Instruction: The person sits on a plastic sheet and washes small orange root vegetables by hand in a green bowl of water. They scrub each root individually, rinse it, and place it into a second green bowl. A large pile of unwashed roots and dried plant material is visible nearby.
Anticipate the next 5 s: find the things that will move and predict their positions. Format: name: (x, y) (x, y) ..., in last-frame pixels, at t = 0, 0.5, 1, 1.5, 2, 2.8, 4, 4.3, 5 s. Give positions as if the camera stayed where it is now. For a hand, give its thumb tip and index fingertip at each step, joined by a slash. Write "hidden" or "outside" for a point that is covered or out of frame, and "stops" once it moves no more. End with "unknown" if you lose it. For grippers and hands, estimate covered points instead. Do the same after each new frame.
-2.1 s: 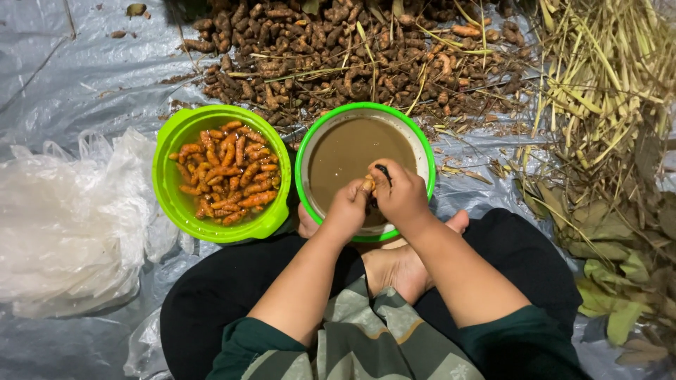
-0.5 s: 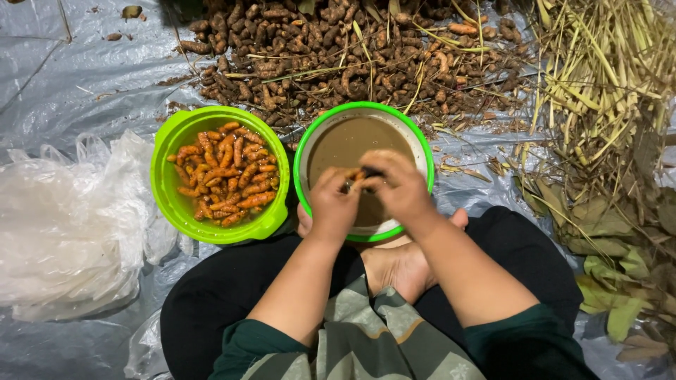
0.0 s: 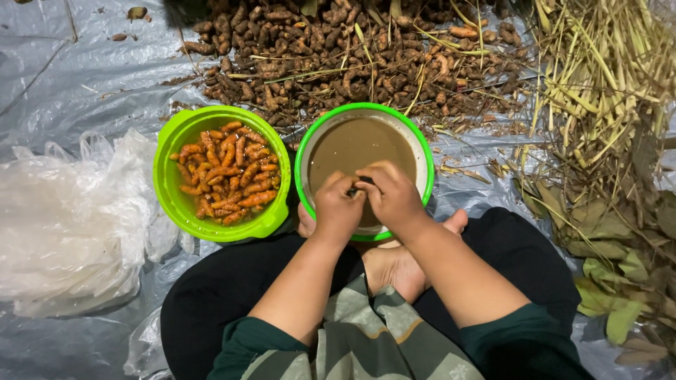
black scrubbing cloth: (364, 182) (362, 185) (383, 171) (385, 161) (382, 164) (377, 168) (374, 176) (379, 165) hidden
left hand: (363, 188)/(361, 182) (298, 165)/(285, 153) (359, 165)/(354, 152) (365, 178)/(367, 167) (364, 173)/(366, 158) (361, 176)/(363, 168) (363, 174)/(359, 167) (369, 180)/(363, 174) (357, 172)/(360, 161)
right hand: (355, 180)/(357, 172) (364, 190)/(364, 182) (380, 169)/(381, 156) (382, 161)/(377, 155) (382, 173)/(373, 174) (369, 165)/(375, 163) (358, 177)/(363, 171) (377, 161)/(379, 161) (378, 179)/(375, 179)

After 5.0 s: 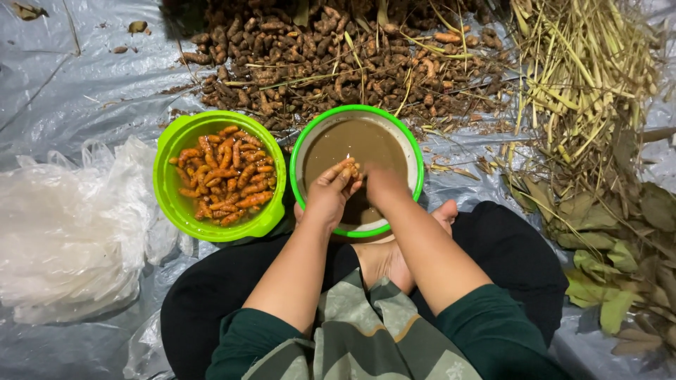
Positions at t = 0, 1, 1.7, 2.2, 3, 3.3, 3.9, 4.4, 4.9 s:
black scrubbing cloth: hidden (359, 171) (366, 163) (361, 173) (355, 187) (356, 169) (381, 130) (376, 158) (364, 154)
left hand: (348, 170)/(350, 160) (351, 178)/(355, 174) (348, 175)/(351, 166) (341, 170)/(342, 156) (345, 203)/(347, 192) (300, 173)/(297, 159) (331, 163)/(330, 141) (346, 170)/(346, 162) (355, 162)/(356, 158)
right hand: (369, 178)/(366, 178) (351, 166)/(355, 162) (360, 158)/(356, 157) (352, 177)/(356, 181) (358, 167)/(357, 173) (356, 171)/(354, 161) (379, 117)/(381, 107) (374, 163)/(374, 155) (357, 152)/(357, 146)

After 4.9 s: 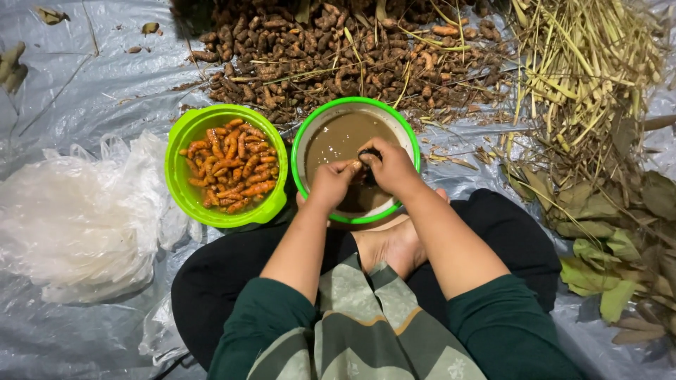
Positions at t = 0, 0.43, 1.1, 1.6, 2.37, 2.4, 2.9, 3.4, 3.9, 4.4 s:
black scrubbing cloth: (369, 157) (360, 170) (367, 170) (367, 171) (369, 173) (369, 172) (371, 173) (373, 174) (383, 170) (393, 166)
small orange turmeric root: (356, 167) (346, 174) (362, 181) (360, 168) (358, 174) (358, 174) (359, 163) (365, 173) (362, 165) (361, 167)
left hand: (360, 165)/(361, 161) (351, 173)/(353, 171) (363, 178)/(367, 173) (359, 163)/(361, 152) (364, 172)/(369, 167) (363, 172)/(368, 167) (361, 166)/(363, 156) (372, 170)/(375, 164) (360, 165)/(360, 154) (364, 167)/(359, 159)
right hand: (362, 155)/(361, 149) (352, 178)/(344, 166) (370, 171)/(357, 162) (380, 182)/(374, 179) (362, 167)/(368, 163) (355, 172)/(363, 168) (377, 184)/(376, 186) (374, 172)/(371, 165) (385, 177)/(387, 178) (389, 167)/(386, 156)

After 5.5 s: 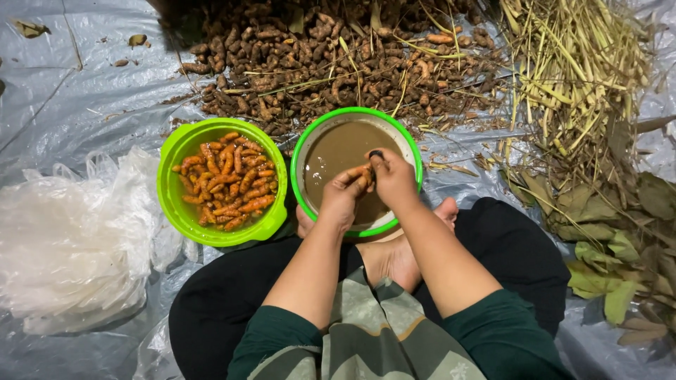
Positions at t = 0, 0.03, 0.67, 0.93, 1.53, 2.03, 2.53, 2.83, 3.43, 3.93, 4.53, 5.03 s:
black scrubbing cloth: (376, 155) (377, 154) (350, 176) (351, 174) (355, 169) (351, 169) (348, 169) (365, 156) (356, 161) (370, 150) (360, 157) (367, 162)
small orange turmeric root: (364, 176) (365, 177) (358, 172) (355, 170) (347, 173) (352, 167) (355, 171) (357, 173) (344, 165) (357, 168) (351, 173) hidden
left hand: (366, 175)/(364, 168) (366, 174)/(365, 167) (348, 173)/(351, 166) (351, 170)/(352, 158) (350, 166)/(354, 160) (349, 166)/(350, 153) (345, 167)/(350, 161) (360, 173)/(362, 166) (342, 162)/(343, 156) (349, 168)/(355, 160) (345, 171)/(350, 164) (268, 179)/(293, 150)
right hand: (378, 156)/(369, 152) (382, 154)/(372, 149) (357, 175)/(344, 168) (374, 167)/(365, 159) (352, 168)/(359, 165) (365, 165)/(366, 168) (343, 172)/(341, 160) (358, 156)/(357, 153) (353, 161)/(357, 155) (371, 148)/(372, 149) (356, 154)/(358, 150) (365, 151)/(371, 145)

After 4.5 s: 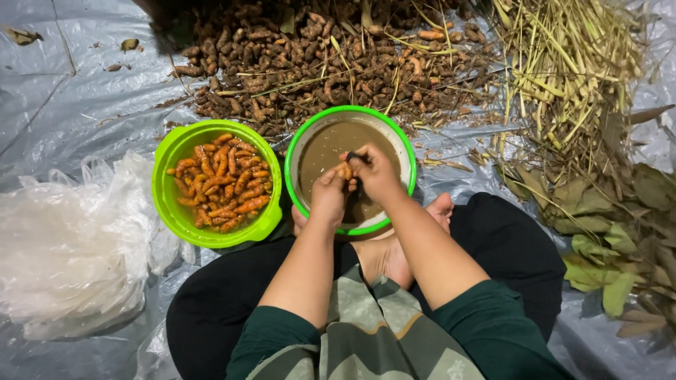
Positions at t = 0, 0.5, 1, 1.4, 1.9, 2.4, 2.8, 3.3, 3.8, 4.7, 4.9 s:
black scrubbing cloth: (356, 157) (363, 162) (378, 151) (369, 152) (350, 174) (350, 172) (351, 170) (354, 166) (353, 163) (353, 167) (349, 167)
small orange turmeric root: hidden hidden hidden (361, 187) (338, 177) (342, 172) (338, 171) (348, 178) (344, 173) (341, 170) (340, 176)
left hand: (342, 171)/(347, 164) (264, 181)/(289, 152) (375, 216)/(375, 206) (368, 192)/(369, 187) (346, 181)/(347, 173) (341, 171)/(341, 161) (343, 168)/(344, 164) (353, 175)/(352, 164) (345, 171)/(346, 164) (337, 164)/(338, 160) (346, 171)/(346, 167)
right hand: (351, 154)/(354, 150) (361, 151)/(366, 144) (384, 134)/(393, 132) (369, 146)/(373, 140) (348, 173)/(345, 165) (364, 185)/(363, 183) (342, 173)/(344, 161) (351, 161)/(349, 153) (353, 161)/(352, 154) (349, 170)/(355, 164) (349, 166)/(351, 164)

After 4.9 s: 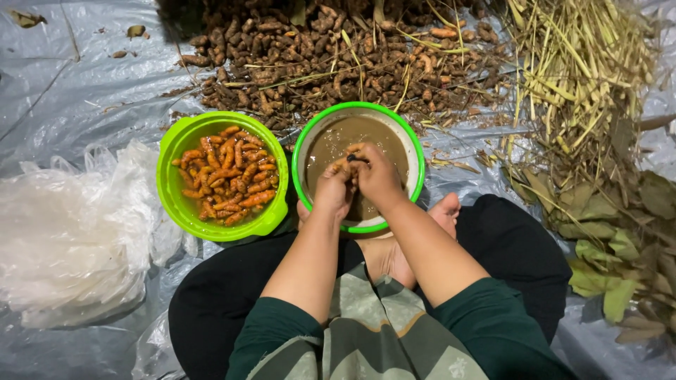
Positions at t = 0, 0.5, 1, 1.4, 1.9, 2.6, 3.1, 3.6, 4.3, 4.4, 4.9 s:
black scrubbing cloth: (354, 159) (361, 152) (370, 147) (369, 150) (367, 153) (369, 146) (370, 153) (365, 158) (369, 164) (377, 147) (371, 157)
small orange turmeric root: (343, 169) (350, 166) (360, 165) (355, 159) (358, 169) (360, 166) (350, 159) (352, 168) (355, 172) (365, 171) (349, 163)
left hand: (349, 164)/(350, 160) (354, 164)/(354, 156) (358, 168)/(359, 157) (350, 161)/(351, 149) (361, 168)/(359, 161) (358, 169)/(358, 160) (348, 158)/(347, 148) (356, 165)/(357, 162) (366, 174)/(366, 169) (369, 173)/(368, 164) (347, 162)/(346, 155)
right hand: (354, 158)/(356, 156) (359, 153)/(363, 150) (368, 148)/(374, 148) (366, 171)/(365, 167) (366, 152)/(371, 151) (369, 149)/(376, 147) (372, 152)/(373, 148) (358, 152)/(362, 148) (362, 155)/(368, 152) (377, 144)/(382, 146) (374, 154)/(377, 151)

